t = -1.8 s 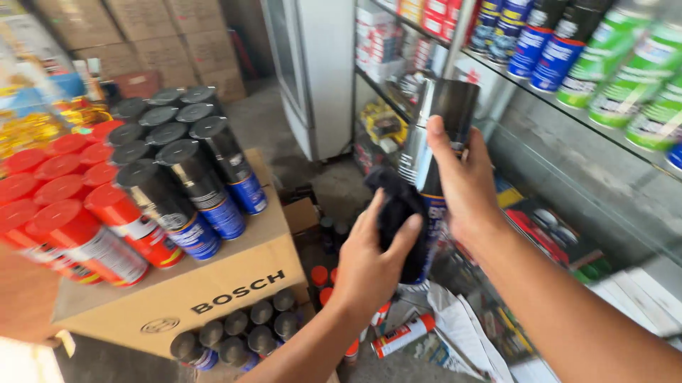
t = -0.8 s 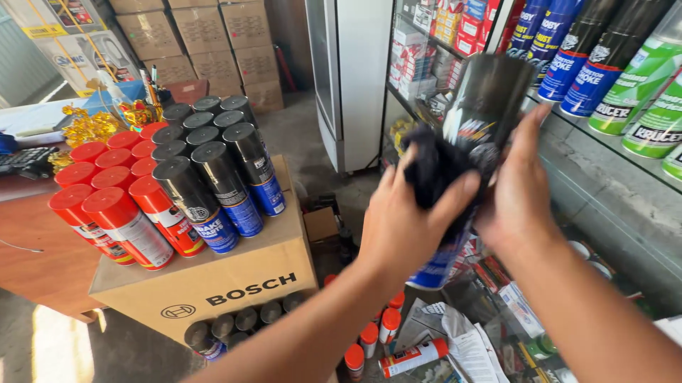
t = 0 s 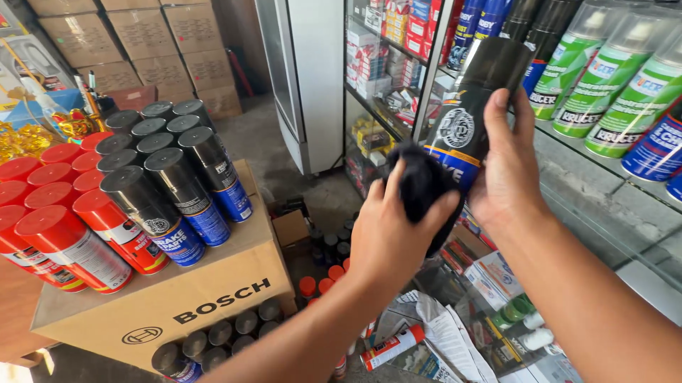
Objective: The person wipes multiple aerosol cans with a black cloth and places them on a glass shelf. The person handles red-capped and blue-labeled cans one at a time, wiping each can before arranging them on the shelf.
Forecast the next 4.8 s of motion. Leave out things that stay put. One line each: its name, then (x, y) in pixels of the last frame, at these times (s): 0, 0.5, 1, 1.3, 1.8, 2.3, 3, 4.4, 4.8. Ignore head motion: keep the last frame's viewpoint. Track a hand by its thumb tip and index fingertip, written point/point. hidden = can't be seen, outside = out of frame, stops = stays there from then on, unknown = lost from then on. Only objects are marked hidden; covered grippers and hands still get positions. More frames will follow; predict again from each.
black cloth: (426, 189) (417, 135) (412, 185) (454, 257) (542, 325) (548, 330) (615, 302) (664, 312) (665, 312)
black and blue brake cleaner can: (467, 133) (434, 226) (444, 249) (514, 236) (657, 248) outside outside outside outside
left hand: (455, 202)/(400, 161) (465, 111)/(438, 134) (428, 140)/(446, 158) (449, 215)/(448, 240) (516, 272)/(552, 290) (553, 307)/(547, 310) (576, 302)/(614, 272) (621, 309)/(644, 279) (626, 312)/(644, 280)
right hand: (502, 93)/(502, 76) (421, 199)/(447, 152) (425, 237)/(464, 172) (505, 209)/(547, 166) (623, 226)/outside (656, 294)/outside outside outside outside

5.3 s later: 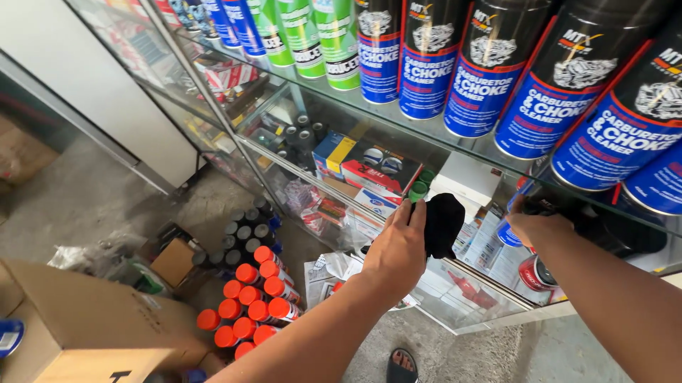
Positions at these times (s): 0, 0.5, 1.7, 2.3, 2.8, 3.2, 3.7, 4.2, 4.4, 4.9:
black cloth: (442, 223) (385, 236) outside outside outside (7, 209) (123, 171) (122, 173) (146, 180) (196, 205)
black and blue brake cleaner can: (527, 213) (558, 208) stops
black and blue brake cleaner can: outside outside outside outside (33, 270) (65, 227) (176, 183) (197, 210) (196, 210) (220, 200)
left hand: (415, 243)/(417, 202) (370, 262)/(367, 216) outside outside outside outside/(9, 155) (117, 154)/(107, 147) (60, 105)/(134, 116) (84, 127)/(149, 130) (135, 160)/(173, 181)
right hand: (553, 213)/(546, 200) (499, 216)/(483, 220) outside outside outside (1, 227)/(15, 179) (128, 123)/(151, 104) (107, 158)/(172, 154) (136, 145)/(156, 165) (183, 129)/(190, 160)

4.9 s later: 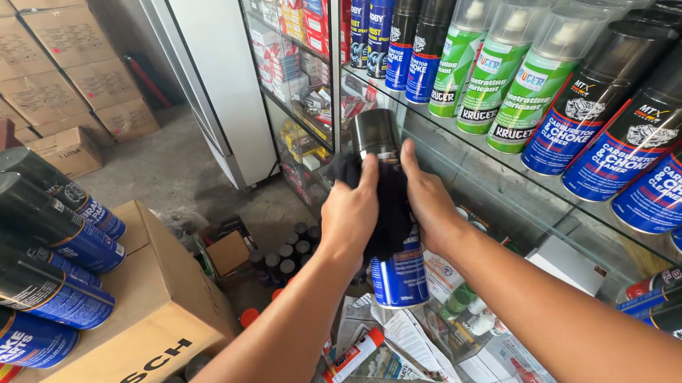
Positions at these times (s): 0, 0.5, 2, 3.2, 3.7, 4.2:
black cloth: (384, 207) (376, 198) (413, 270) (557, 294) (557, 299) (558, 302)
black and blue brake cleaner can: (389, 210) (405, 187) (454, 200) (630, 340) (648, 348) (641, 349)
left hand: (371, 159)/(360, 182) (373, 147)/(399, 169) (405, 216)/(401, 227) (594, 280)/(555, 271) (585, 284)/(555, 275) (584, 287)/(562, 276)
right hand: (410, 148)/(379, 170) (410, 130)/(391, 145) (451, 176)/(479, 161) (604, 338)/(669, 330) (625, 342)/outside (618, 341)/(677, 356)

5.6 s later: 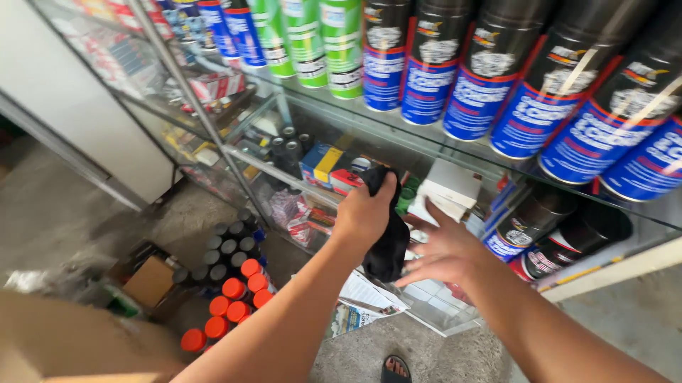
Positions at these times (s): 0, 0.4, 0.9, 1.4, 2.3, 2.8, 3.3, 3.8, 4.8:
black cloth: (388, 234) (257, 229) (34, 305) outside outside outside outside outside (114, 288)
black and blue brake cleaner can: outside outside outside outside outside outside outside outside (127, 220)
left hand: (395, 175)/(383, 196) (214, 201)/(225, 211) outside/(40, 311) outside outside outside outside outside (66, 259)/(41, 234)
right hand: (439, 208)/(403, 226) (284, 197)/(282, 199) (32, 254)/(28, 265) outside outside outside outside outside (78, 200)/(123, 169)

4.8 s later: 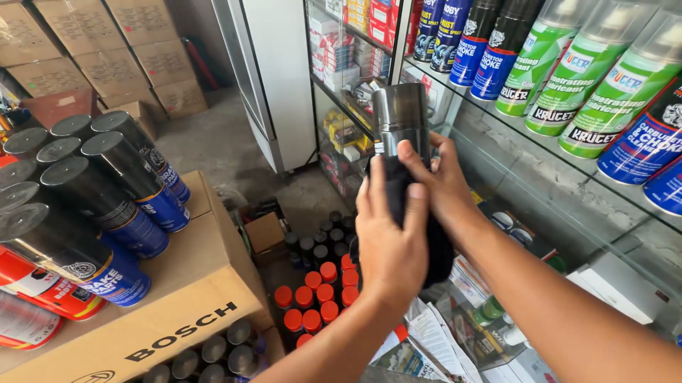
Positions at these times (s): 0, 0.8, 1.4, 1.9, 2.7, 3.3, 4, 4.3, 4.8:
black cloth: (416, 218) (475, 197) (492, 204) (498, 213) (450, 269) (470, 291) (592, 356) (595, 360) (569, 314)
black and blue brake cleaner can: (408, 176) (516, 227) (509, 231) (538, 202) (575, 188) (648, 233) outside outside outside
left hand: (416, 184)/(376, 159) (493, 143)/(502, 165) (506, 139)/(470, 158) (527, 167)/(483, 183) (455, 219)/(452, 245) (493, 253)/(466, 269) (646, 348)/(609, 284) (644, 348)/(619, 295) (566, 318)/(592, 284)
right hand: (406, 148)/(418, 139) (534, 165)/(473, 198) (526, 175)/(480, 187) (548, 151)/(498, 161) (556, 160)/(559, 168) (619, 208)/(610, 215) (617, 304)/(636, 299) (636, 312)/(666, 300) (645, 304)/outside

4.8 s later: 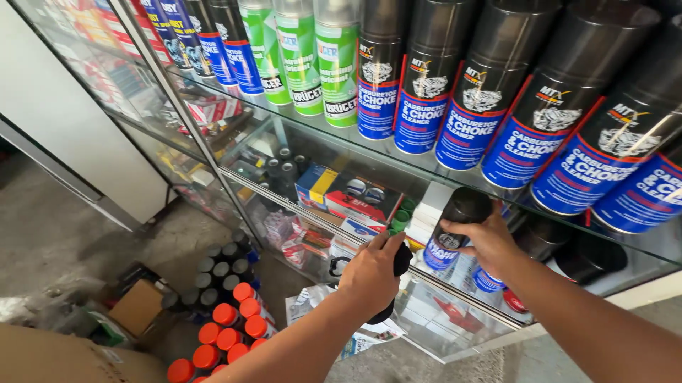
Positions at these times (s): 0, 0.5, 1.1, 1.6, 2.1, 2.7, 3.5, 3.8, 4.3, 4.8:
black cloth: (394, 271) (390, 242) (384, 252) (386, 244) (385, 241) (383, 238) (257, 260) (47, 339) outside outside
black and blue brake cleaner can: (455, 229) (445, 221) (457, 220) (459, 204) (460, 194) (470, 196) (470, 196) hidden hidden hidden
left hand: (393, 276)/(401, 233) (380, 255)/(390, 209) (374, 266)/(380, 227) (377, 256)/(384, 219) (377, 253)/(381, 217) (376, 251)/(381, 215) (262, 239)/(223, 237) (32, 339)/(50, 328) outside outside
right hand: (444, 226)/(467, 199) (450, 218)/(476, 202) (447, 217)/(474, 246) (449, 192)/(475, 209) (457, 184)/(476, 198) (452, 195)/(458, 206) (257, 246)/(240, 262) (61, 324)/(6, 377) outside outside

